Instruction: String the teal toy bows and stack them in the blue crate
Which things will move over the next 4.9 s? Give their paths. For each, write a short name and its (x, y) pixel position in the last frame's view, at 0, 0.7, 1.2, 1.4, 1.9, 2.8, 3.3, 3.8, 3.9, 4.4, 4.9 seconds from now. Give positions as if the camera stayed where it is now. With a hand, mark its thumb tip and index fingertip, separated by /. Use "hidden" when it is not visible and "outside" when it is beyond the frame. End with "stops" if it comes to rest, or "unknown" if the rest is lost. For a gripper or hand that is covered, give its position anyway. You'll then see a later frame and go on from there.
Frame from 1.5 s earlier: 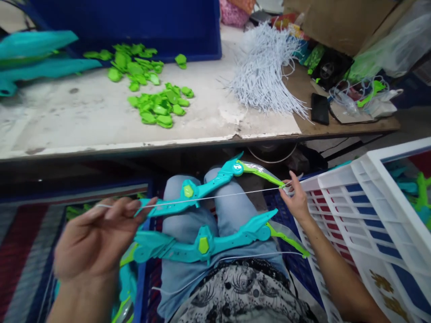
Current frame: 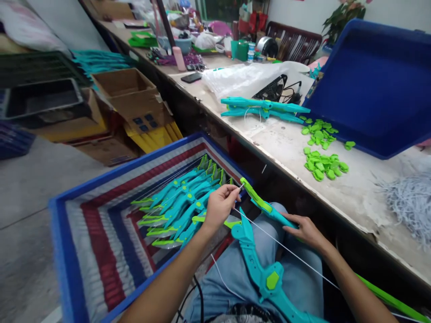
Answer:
teal toy bow with green tips: (315, 242) (314, 243) (314, 243) (314, 244) (316, 245) (315, 250) (305, 239) stops
white bowstring: (296, 257) (295, 258) (295, 258) (295, 259) (294, 260) (293, 267) (270, 262) (248, 246) (233, 212) (228, 208) (228, 210)
left hand: (241, 189)/(240, 192) (243, 190)/(243, 194) (242, 190)/(242, 194) (245, 189)/(243, 192) (242, 188)/(238, 192) (245, 195)/(242, 190) (238, 208)/(236, 201) (238, 217)/(241, 216) (237, 213)/(241, 213) (230, 207)/(232, 206) (235, 209)/(232, 211)
right hand: (284, 227)/(278, 213) (284, 227)/(279, 214) (284, 227)/(279, 214) (284, 227)/(279, 214) (284, 228)/(280, 215) (285, 231)/(281, 216) (237, 203)/(237, 204) (246, 197)/(246, 201) (239, 207)/(237, 210) (233, 209)/(230, 212) (234, 210)/(227, 205)

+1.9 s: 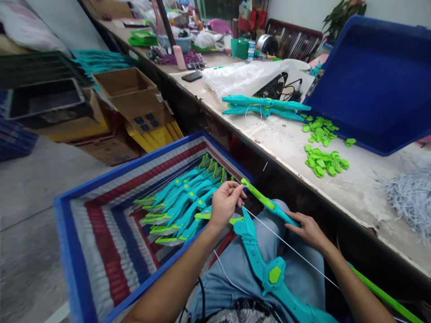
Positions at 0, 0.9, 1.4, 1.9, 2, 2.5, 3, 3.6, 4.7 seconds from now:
teal toy bow with green tips: (317, 240) (316, 245) (303, 233) (301, 233) (302, 233) (305, 233) (303, 234) (304, 236) (301, 228)
white bowstring: (296, 251) (295, 258) (273, 253) (250, 240) (236, 207) (232, 203) (231, 205) (233, 210) (323, 305)
left hand: (244, 184)/(240, 188) (248, 191)/(244, 186) (241, 203)/(239, 197) (240, 212)/(243, 211) (239, 209)/(243, 209) (233, 202)/(235, 202) (238, 204)/(235, 206) (239, 211)/(237, 211) (372, 269)/(360, 253)
right hand: (286, 223)/(281, 211) (286, 226)/(282, 212) (240, 198)/(240, 200) (249, 193)/(249, 197) (242, 202)/(240, 206) (236, 205)/(233, 208) (237, 206)/(230, 201) (238, 208)/(236, 214) (360, 287)/(357, 280)

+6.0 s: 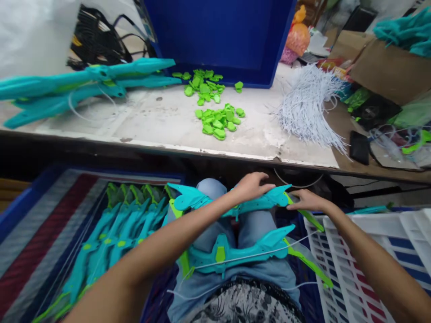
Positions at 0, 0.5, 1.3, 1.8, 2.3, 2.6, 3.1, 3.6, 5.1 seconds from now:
teal toy bow with green tips: (232, 206) (242, 201) (239, 205) (247, 202) (249, 197) (249, 196) (252, 209) (255, 196) (254, 198)
teal toy bow with green tips: (220, 256) (220, 256) (220, 256) (220, 256) (220, 256) (220, 256) (220, 256) (220, 256) (231, 253)
white bowstring: (222, 284) (222, 284) (222, 284) (222, 284) (222, 284) (222, 284) (222, 284) (222, 284) outside
left hand: (272, 186)/(267, 178) (190, 229)/(178, 228) (153, 244)/(163, 220) (163, 204)/(163, 195) (193, 199)/(193, 202) (177, 213)/(174, 228) (175, 219)/(156, 237) (185, 199)/(176, 210) outside
right hand: (288, 208)/(288, 202) (184, 185)/(191, 186) (179, 178)/(177, 184) (189, 163)/(188, 166) (196, 157)/(202, 166) (194, 171)/(201, 180) (198, 177)/(207, 190) (203, 175)/(202, 179) (150, 272)/(136, 264)

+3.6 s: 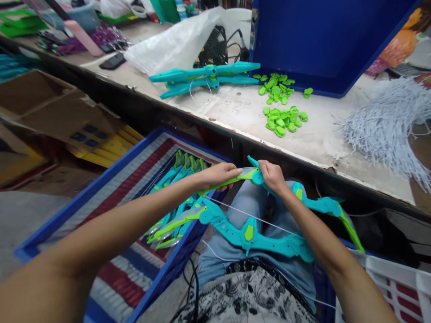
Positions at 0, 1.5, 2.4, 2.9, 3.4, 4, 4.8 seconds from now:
teal toy bow with green tips: (249, 234) (258, 237) (268, 256) (268, 257) (267, 266) (256, 273) (253, 272)
white bowstring: (228, 260) (238, 283) (252, 273) (251, 273) (252, 270) (245, 279) (197, 173)
left hand: (246, 174)/(236, 179) (182, 255)/(180, 259) (173, 202)/(179, 204) (175, 196)/(180, 200) (189, 192)/(183, 184) (180, 199)/(181, 194) (180, 195)/(184, 194)
right hand: (260, 160)/(255, 165) (200, 219)/(192, 209) (211, 233)/(206, 210) (212, 233)/(206, 210) (209, 236)/(203, 211) (186, 194)/(183, 189) (196, 169)/(197, 174)

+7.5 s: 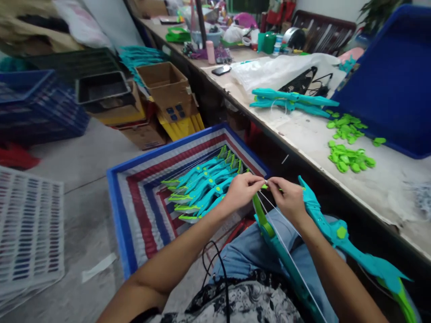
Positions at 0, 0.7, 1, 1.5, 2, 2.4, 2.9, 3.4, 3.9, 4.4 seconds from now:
teal toy bow with green tips: (340, 234) (353, 240) (344, 238) (336, 235) (315, 236) (309, 237) (314, 227) (210, 184) (198, 164) (202, 166)
teal toy bow with green tips: (291, 274) (312, 281) (318, 282) (312, 295) (298, 314) (305, 272) (308, 230) (206, 188) (197, 168) (200, 171)
white bowstring: (293, 262) (334, 267) (334, 267) (334, 267) (334, 267) (334, 267) (334, 267) hidden hidden hidden
left hand: (265, 182)/(268, 184) (262, 186)/(264, 177) (299, 261)/(310, 253) (295, 265)/(304, 260) (269, 270)/(291, 265) (283, 244)/(298, 236) (294, 220)/(300, 216) (206, 194)/(207, 188) (197, 172)/(194, 171) (200, 175)/(200, 172)
right hand: (270, 183)/(266, 183) (314, 195)/(310, 194) (331, 224)/(329, 221) (333, 247)/(339, 234) (332, 252)/(317, 227) (336, 251)/(323, 239) (386, 243)/(373, 231) (300, 167)/(295, 162) (252, 159)/(253, 151) (253, 160)/(253, 151)

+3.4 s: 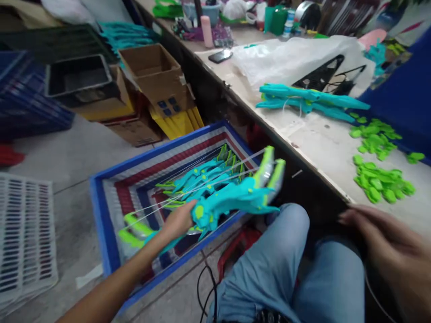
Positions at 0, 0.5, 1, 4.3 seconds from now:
teal toy bow with green tips: (205, 206) (194, 169) (198, 169) hidden
teal toy bow with green tips: (200, 214) (192, 175) (196, 176) hidden
left hand: (200, 218)/(202, 209) (193, 179)/(189, 178) (197, 180)/(197, 177) unknown
right hand: (324, 206)/(317, 197) (254, 165)/(256, 156) (256, 167)/(255, 156) unknown

